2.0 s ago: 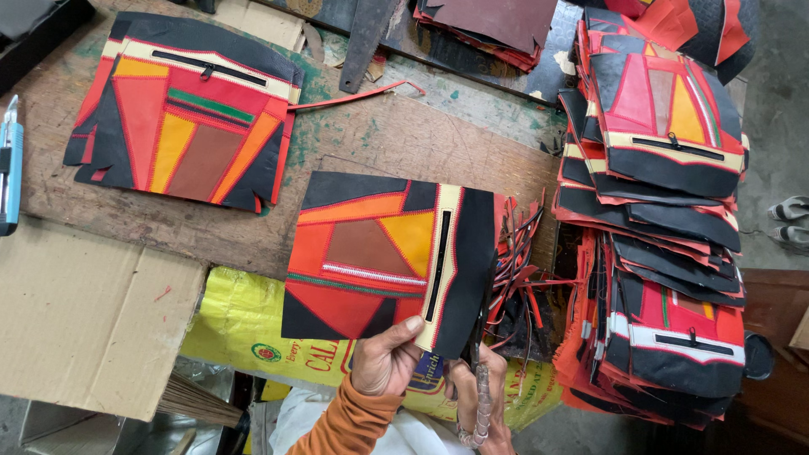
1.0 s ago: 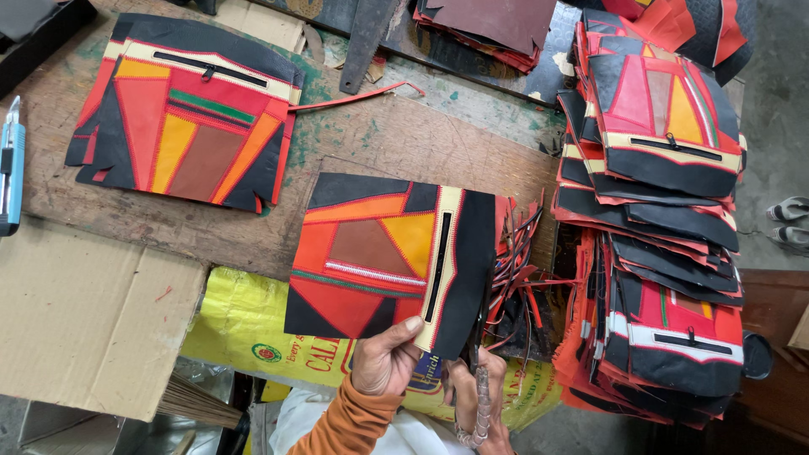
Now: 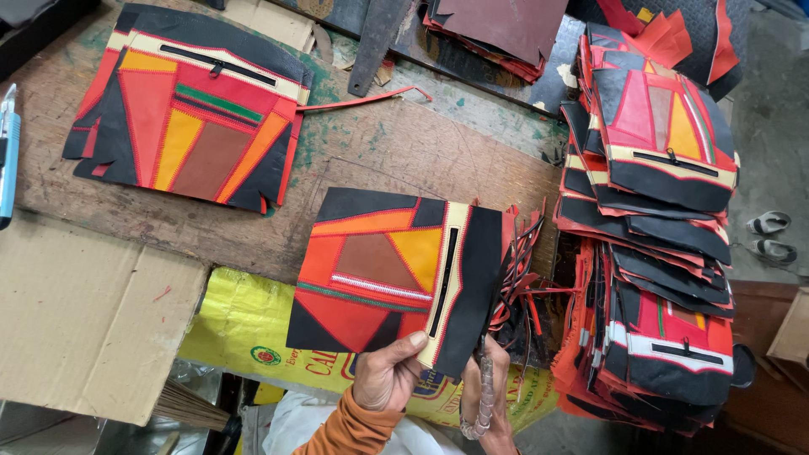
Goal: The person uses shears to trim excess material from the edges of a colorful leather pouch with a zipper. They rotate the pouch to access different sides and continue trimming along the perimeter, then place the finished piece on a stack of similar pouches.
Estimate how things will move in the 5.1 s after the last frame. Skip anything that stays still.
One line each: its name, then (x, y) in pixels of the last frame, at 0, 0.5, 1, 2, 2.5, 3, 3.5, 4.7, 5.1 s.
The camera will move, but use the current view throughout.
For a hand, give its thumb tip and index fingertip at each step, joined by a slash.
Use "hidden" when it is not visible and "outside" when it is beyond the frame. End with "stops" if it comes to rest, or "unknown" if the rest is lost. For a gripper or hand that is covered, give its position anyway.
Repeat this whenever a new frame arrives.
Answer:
colorful patchwork leather pouch panel with zipper: (397, 278) (392, 265) (415, 259) (425, 273) (430, 281) (430, 277) (429, 276) (405, 257) (417, 237)
large metal shears with wrapped handles: (484, 348) (478, 333) (501, 328) (513, 344) (520, 327) (519, 325) (518, 331) (525, 306) (495, 323)
left hand: (414, 329)/(433, 323) (407, 321)/(431, 315) (431, 316)/(452, 310) (443, 331)/(463, 328) (443, 340)/(458, 335) (441, 335)/(459, 330) (437, 332)/(456, 329) (425, 320)/(451, 314) (410, 252)/(398, 209)
right hand: (462, 340)/(454, 344) (456, 332)/(448, 340) (478, 328)/(470, 337) (494, 347)/(484, 358) (499, 332)/(492, 338) (498, 327)/(489, 342) (496, 328)/(488, 346) (507, 321)/(505, 343) (486, 336)/(478, 358)

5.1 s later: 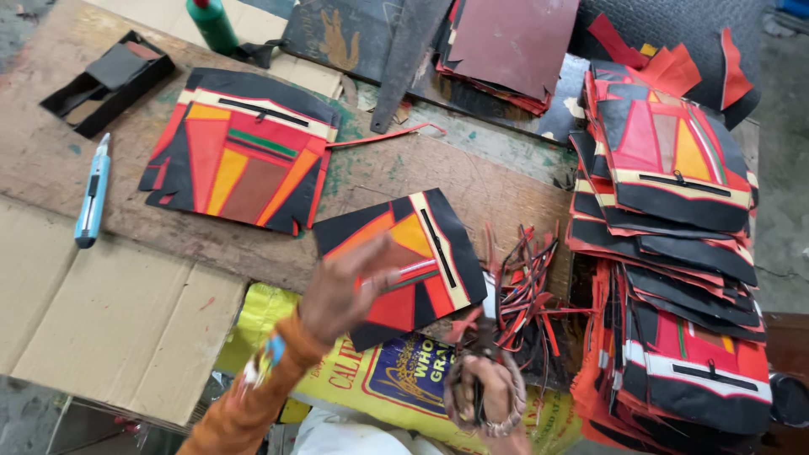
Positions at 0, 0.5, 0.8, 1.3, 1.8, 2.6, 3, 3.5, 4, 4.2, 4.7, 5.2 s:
colorful patchwork leather pouch panel with zipper: (399, 264) (408, 236) (394, 205) (402, 210) (402, 214) (415, 230) (417, 232) (417, 236) (418, 233) (418, 234) (423, 233) (426, 230)
large metal shears with wrapped handles: (485, 350) (500, 363) (490, 363) (467, 374) (466, 376) (468, 367) (471, 367) (477, 365) (477, 365) (479, 366) (484, 363) (485, 363)
left hand: (392, 278)/(382, 239) (375, 238)/(381, 203) (399, 235)/(400, 212) (408, 247)/(417, 232) (419, 260)/(414, 233) (438, 276)/(437, 250) (441, 276)/(440, 251) (449, 284)/(441, 257) (457, 293)/(450, 268) (455, 291)/(447, 266) (457, 289)/(447, 259) (457, 287)/(448, 253)
right hand: (477, 363)/(468, 386) (477, 380)/(472, 397) (459, 374)/(466, 402) (439, 385)/(445, 410) (448, 388)/(439, 385) (452, 366)/(451, 366) (454, 365)/(452, 369) (457, 365)/(454, 375) (459, 359)/(454, 345) (458, 361)/(456, 372) (465, 366)/(461, 381) (469, 380)/(463, 383)

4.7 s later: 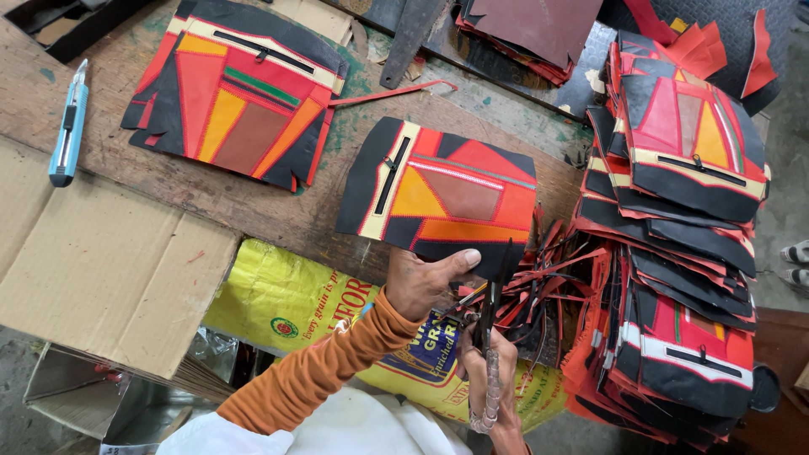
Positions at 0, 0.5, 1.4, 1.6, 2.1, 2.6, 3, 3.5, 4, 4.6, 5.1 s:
colorful patchwork leather pouch panel with zipper: (440, 195) (443, 192) (454, 190) (456, 191) (441, 181) (441, 186) (442, 186) (444, 187) (423, 177) (423, 177) (440, 187)
large metal shears with wrapped handles: (488, 334) (489, 333) (489, 337) (489, 336) (483, 341) (484, 341) (484, 339) (484, 341) (460, 336) (459, 341) (456, 374)
left hand: (473, 255)/(464, 224) (473, 253)/(466, 217) (474, 256)/(475, 211) (474, 254)/(474, 210) (469, 240)/(465, 205) (468, 237)/(466, 202) (468, 235)/(467, 206) (468, 238)/(469, 209) (479, 448)/(451, 327) (451, 374)/(442, 324) (409, 214)/(412, 212)
right hand: (468, 336)/(463, 350) (471, 349)/(466, 352) (473, 354)/(469, 360) (470, 351)/(468, 359) (467, 358)/(461, 361) (470, 360)/(463, 366) (472, 358)/(463, 362) (466, 346)/(459, 363) (449, 351)/(449, 362) (440, 355)/(439, 373) (434, 392)/(440, 414)

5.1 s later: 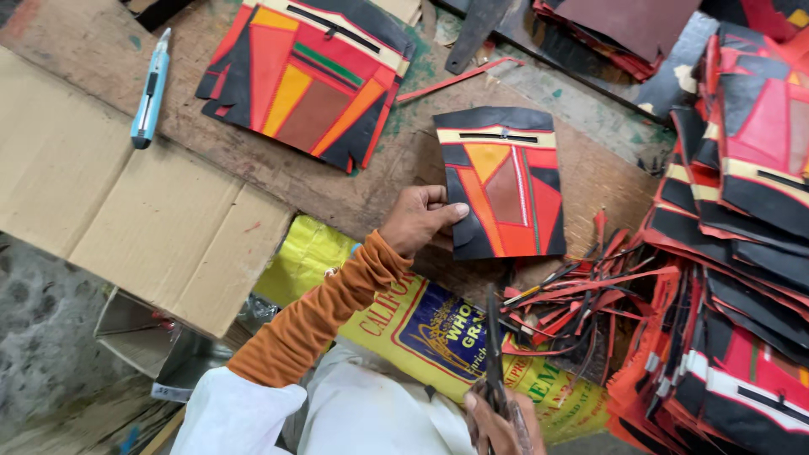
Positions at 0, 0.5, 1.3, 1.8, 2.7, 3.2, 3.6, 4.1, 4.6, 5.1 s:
colorful patchwork leather pouch panel with zipper: (502, 183) (491, 180) (487, 199) (485, 199) (487, 202) (489, 205) (482, 179) (492, 199) stops
large metal shears with wrapped handles: (494, 379) (470, 368) (456, 340) (457, 340) (459, 343) (460, 346) (470, 324) (474, 338) (471, 345) (480, 343)
left hand: (464, 209)/(467, 206) (446, 243)/(455, 204) (445, 268)/(456, 229) (445, 268)/(456, 230) (449, 274)/(451, 250) (449, 276)/(449, 262) (455, 260)/(446, 255) (463, 281)/(449, 279) (464, 288)/(464, 286) (470, 284)/(465, 278)
right hand: (470, 394)/(473, 417) (451, 377)/(447, 390) (434, 346)/(436, 355) (430, 347)/(436, 357) (444, 356)/(439, 361) (445, 364)/(441, 369) (458, 345)/(453, 349) (460, 350)/(455, 354) (459, 362)/(453, 366) (469, 360)/(465, 366)

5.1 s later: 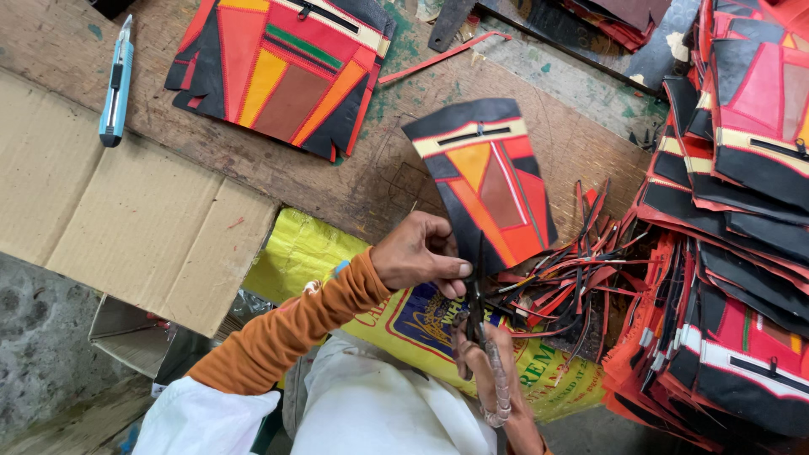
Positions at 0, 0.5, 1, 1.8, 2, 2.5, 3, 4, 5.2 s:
colorful patchwork leather pouch panel with zipper: (484, 185) (467, 179) (471, 182) (473, 184) (475, 184) (477, 187) (489, 180) (497, 178) (500, 178)
large metal shears with wrapped handles: (477, 327) (477, 330) (474, 331) (474, 332) (474, 332) (474, 336) (480, 327) (484, 347) (485, 350)
left hand: (464, 268)/(459, 263) (460, 272)/(468, 261) (461, 277)/(464, 268) (465, 279)/(465, 278) (467, 278)/(466, 279) (469, 279)/(467, 281) (476, 270)/(473, 271) (483, 264)/(481, 263) (485, 264)/(482, 265)
right hand: (467, 344)/(463, 351) (468, 348)/(462, 350) (462, 351)/(455, 358) (465, 352)/(456, 357) (465, 354)/(456, 359) (460, 358)/(453, 366) (462, 345)/(457, 354) (468, 363)/(459, 370) (461, 361)/(465, 379)

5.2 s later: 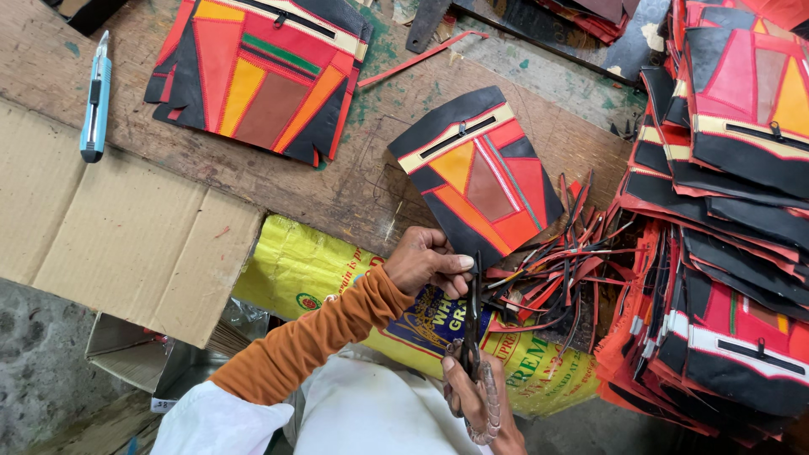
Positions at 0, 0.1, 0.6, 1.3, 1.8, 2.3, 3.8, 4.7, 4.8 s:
colorful patchwork leather pouch panel with zipper: (477, 176) (477, 175) (478, 178) (480, 175) (485, 181) (450, 151) (440, 153) stops
large metal shears with wrapped handles: (471, 346) (473, 346) (470, 353) (477, 366) (502, 356) (550, 327) (521, 326) (495, 346) (498, 338)
left hand: (466, 262)/(464, 262) (467, 262)/(466, 262) (468, 267)/(465, 267) (424, 284)/(427, 276) (432, 187)/(400, 135) (405, 130)/(403, 123) (459, 200)/(465, 187) (448, 213)/(450, 186) (450, 214)/(451, 188)
right hand: (448, 358)/(453, 377) (453, 353)/(453, 377) (449, 352)/(440, 374) (465, 377)/(462, 382) (479, 361)/(475, 377) (526, 326)/(511, 360) (490, 328)/(484, 341) (466, 362)/(458, 360) (463, 354)/(460, 361)

